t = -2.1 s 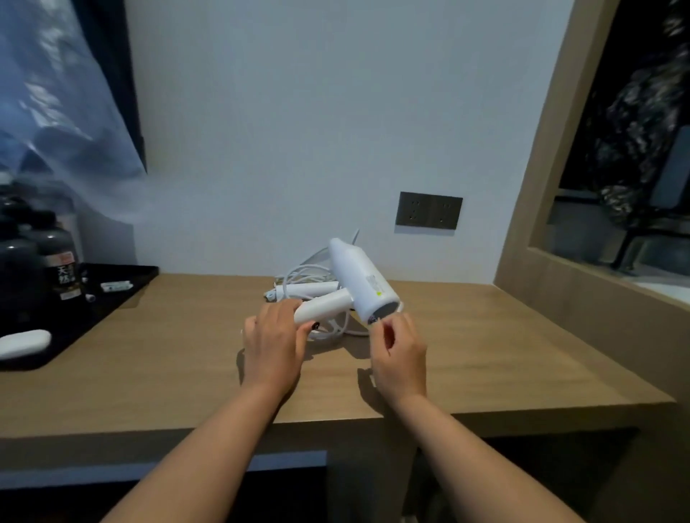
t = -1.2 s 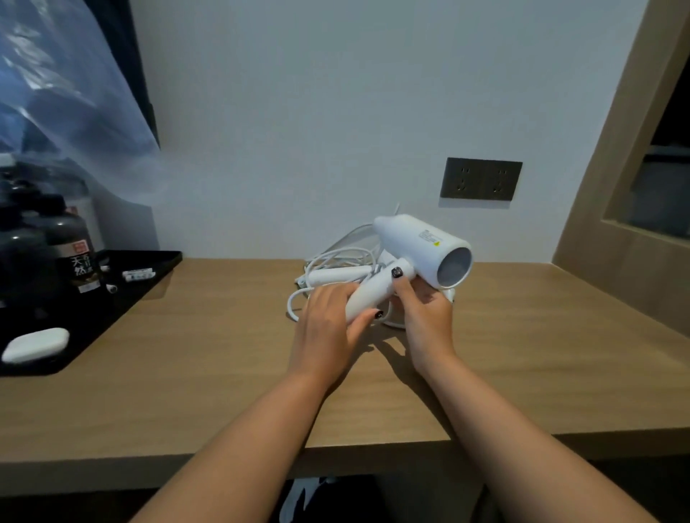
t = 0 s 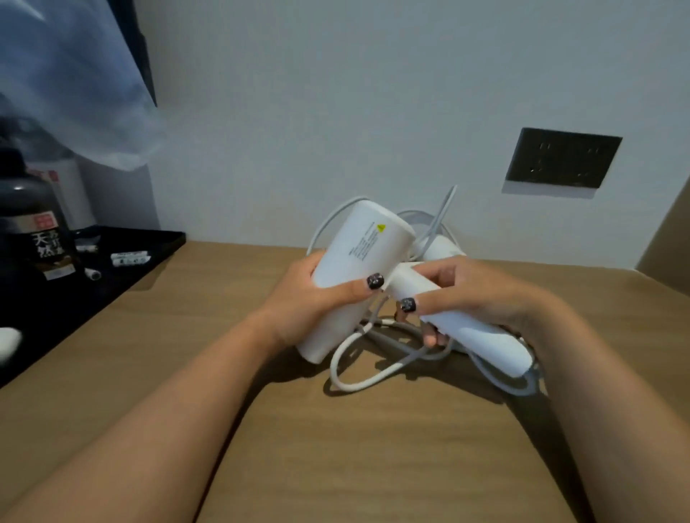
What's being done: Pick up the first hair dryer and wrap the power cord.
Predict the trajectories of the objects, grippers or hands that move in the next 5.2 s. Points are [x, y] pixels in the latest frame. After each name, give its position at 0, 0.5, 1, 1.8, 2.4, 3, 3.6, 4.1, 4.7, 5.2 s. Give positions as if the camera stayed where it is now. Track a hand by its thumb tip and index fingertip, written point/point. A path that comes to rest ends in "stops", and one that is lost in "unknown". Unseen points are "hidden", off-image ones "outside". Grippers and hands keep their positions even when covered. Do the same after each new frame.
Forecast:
white folding hair dryer with cord: [369, 272] [347, 259] [336, 245] [334, 244] [428, 267] [358, 198] [344, 181] [375, 219] [391, 247] [416, 244]
left hand: [376, 291]/[365, 272] [355, 264]/[345, 257] [342, 233]/[334, 243] [324, 219]/[320, 229] [379, 263]/[394, 288] [302, 215]/[378, 244] [293, 200]/[354, 216] [372, 268]/[353, 238] [366, 306]/[345, 236] [385, 311]/[355, 236]
right hand: [403, 315]/[386, 296] [430, 284]/[432, 312] [412, 251]/[421, 285] [375, 250]/[376, 264] [499, 204]/[479, 207] [457, 216]/[425, 230] [411, 246]/[398, 251] [388, 272]/[385, 295] [441, 215]/[365, 286] [439, 254]/[406, 261]

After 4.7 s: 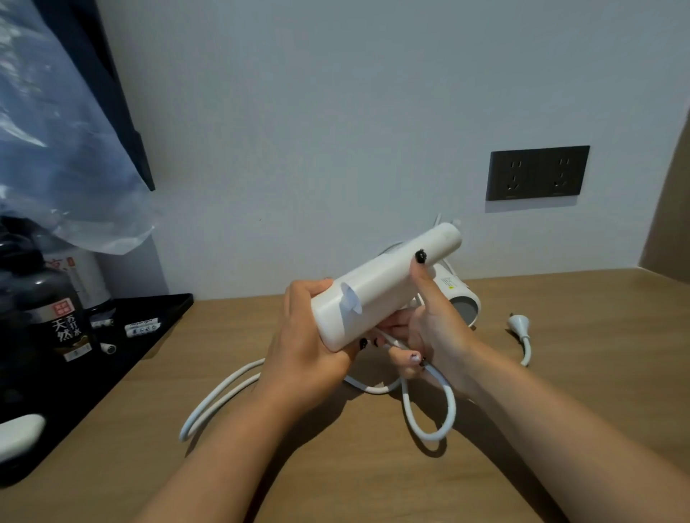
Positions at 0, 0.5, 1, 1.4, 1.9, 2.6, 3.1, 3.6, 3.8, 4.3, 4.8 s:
white folding hair dryer with cord: [375, 289] [395, 286] [390, 313] [386, 311] [360, 295] [321, 254] [324, 265] [325, 271] [328, 271] [366, 280] [382, 275]
left hand: [361, 348]/[330, 286] [377, 353]/[339, 285] [386, 373]/[370, 301] [395, 369]/[367, 295] [370, 345]/[342, 286] [338, 302]/[314, 264] [346, 306]/[293, 247] [342, 311]/[297, 258] [346, 313]/[301, 252] [347, 336]/[336, 252] [345, 295]/[335, 279]
right hand: [413, 256]/[358, 329] [414, 295]/[390, 302] [409, 334]/[383, 312] [407, 319]/[389, 307] [394, 303]/[381, 314] [412, 280]/[417, 295] [393, 262]/[392, 279] [372, 279]/[373, 305] [351, 282]/[373, 325] [368, 264]/[361, 294] [399, 262]/[378, 274]

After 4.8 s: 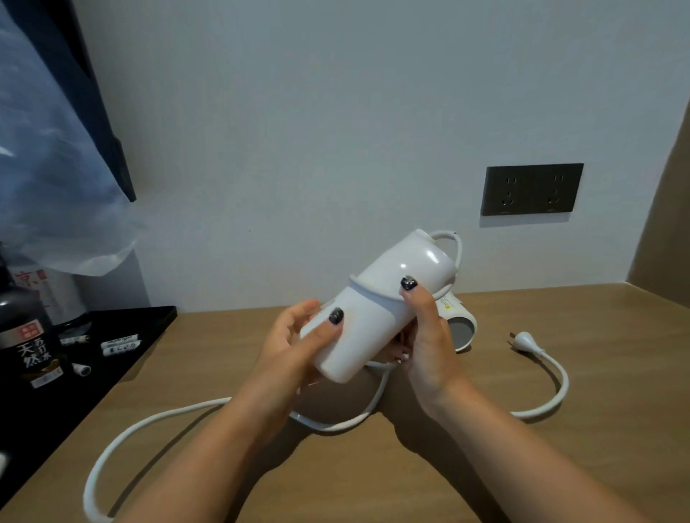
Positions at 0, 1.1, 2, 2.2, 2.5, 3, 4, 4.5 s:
white folding hair dryer with cord: [379, 302] [351, 278] [366, 304] [373, 305] [368, 317] [366, 316] [346, 299] [320, 290]
left hand: [341, 326]/[329, 301] [358, 342]/[332, 315] [343, 370]/[335, 303] [328, 357]/[334, 294] [344, 364]/[329, 304] [341, 334]/[348, 343] [340, 348]/[304, 312] [319, 338]/[276, 293]
right hand: [399, 292]/[375, 298] [401, 280]/[371, 335] [386, 285]/[378, 353] [400, 277]/[357, 344] [397, 286]/[360, 353] [402, 295]/[375, 336] [370, 309]/[364, 344] [345, 328]/[346, 350]

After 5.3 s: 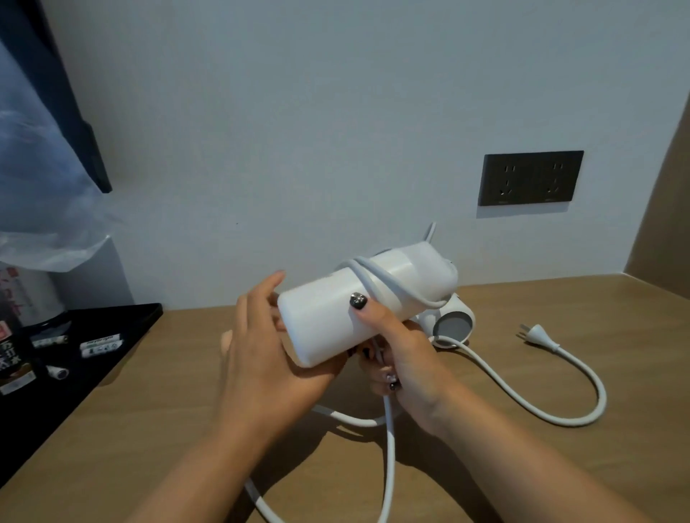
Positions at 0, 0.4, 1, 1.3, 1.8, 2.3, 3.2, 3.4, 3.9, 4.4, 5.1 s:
white folding hair dryer with cord: [364, 300] [378, 294] [363, 298] [334, 290] [330, 288] [341, 297] [357, 318] [364, 321] [366, 314] [347, 314] [311, 305]
left hand: [350, 357]/[290, 272] [312, 330]/[337, 328] [344, 359]/[345, 346] [331, 352]/[323, 340] [331, 340]/[328, 332] [349, 360]/[317, 339] [324, 357]/[326, 296] [338, 365]/[324, 286] [339, 375]/[339, 345] [351, 371]/[337, 332] [325, 339]/[295, 334]
right hand: [358, 315]/[346, 335] [374, 328]/[356, 314] [349, 359]/[346, 308] [355, 342]/[349, 320] [344, 328]/[350, 352] [349, 318]/[359, 358] [374, 282]/[342, 354] [366, 294]/[352, 348] [385, 334]/[360, 318] [356, 331]/[352, 338] [373, 286]/[366, 355]

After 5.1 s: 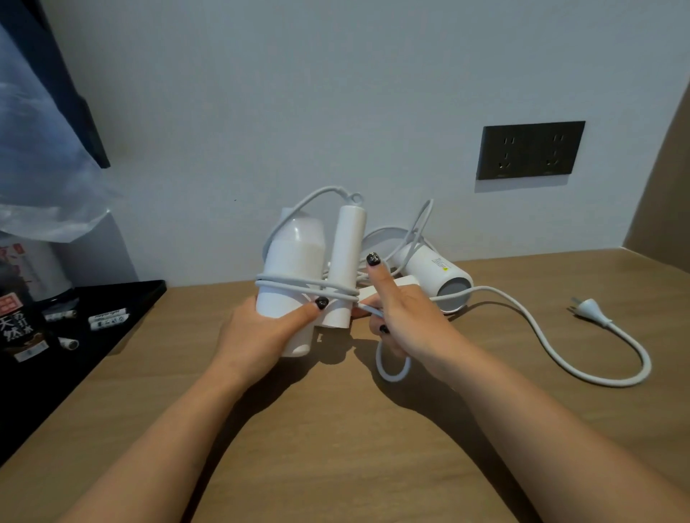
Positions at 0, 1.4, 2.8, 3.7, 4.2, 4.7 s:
white folding hair dryer with cord: [307, 275] [329, 270] [344, 265] [330, 281] [343, 289] [348, 293]
left hand: [320, 306]/[293, 304] [334, 328]/[297, 275] [325, 300]/[330, 303] [320, 321]/[288, 276] [326, 332]/[307, 276] [340, 339]/[299, 256]
right hand: [367, 255]/[361, 323] [367, 260]/[344, 317] [356, 265]/[372, 319] [358, 276]/[342, 339] [377, 257]/[366, 319] [362, 267]/[349, 316]

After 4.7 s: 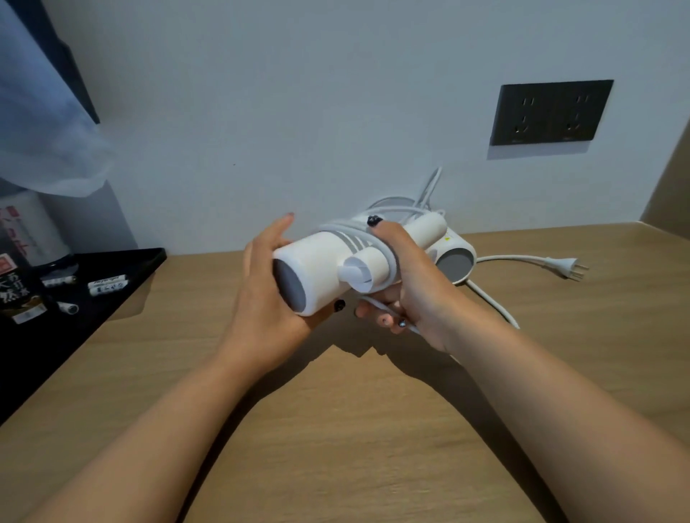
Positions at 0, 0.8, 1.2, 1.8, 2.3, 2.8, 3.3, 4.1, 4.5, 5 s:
white folding hair dryer with cord: [350, 259] [331, 251] [304, 236] [299, 223] [312, 228] [314, 234] [327, 241] [358, 253] [361, 258] [339, 226]
left hand: [342, 306]/[300, 218] [315, 304]/[310, 255] [306, 280]/[284, 243] [314, 274]/[260, 217] [328, 281]/[272, 218] [332, 289]/[275, 211] [333, 287]/[281, 227] [342, 301]/[311, 222] [329, 256]/[342, 281] [361, 280]/[310, 262]
right hand: [366, 230]/[351, 283] [368, 232]/[392, 286] [386, 204]/[351, 276] [366, 207]/[385, 283] [343, 248]/[349, 280] [343, 256]/[348, 282] [320, 259]/[336, 298] [381, 232]/[369, 257] [385, 252]/[374, 248] [385, 216]/[357, 264]

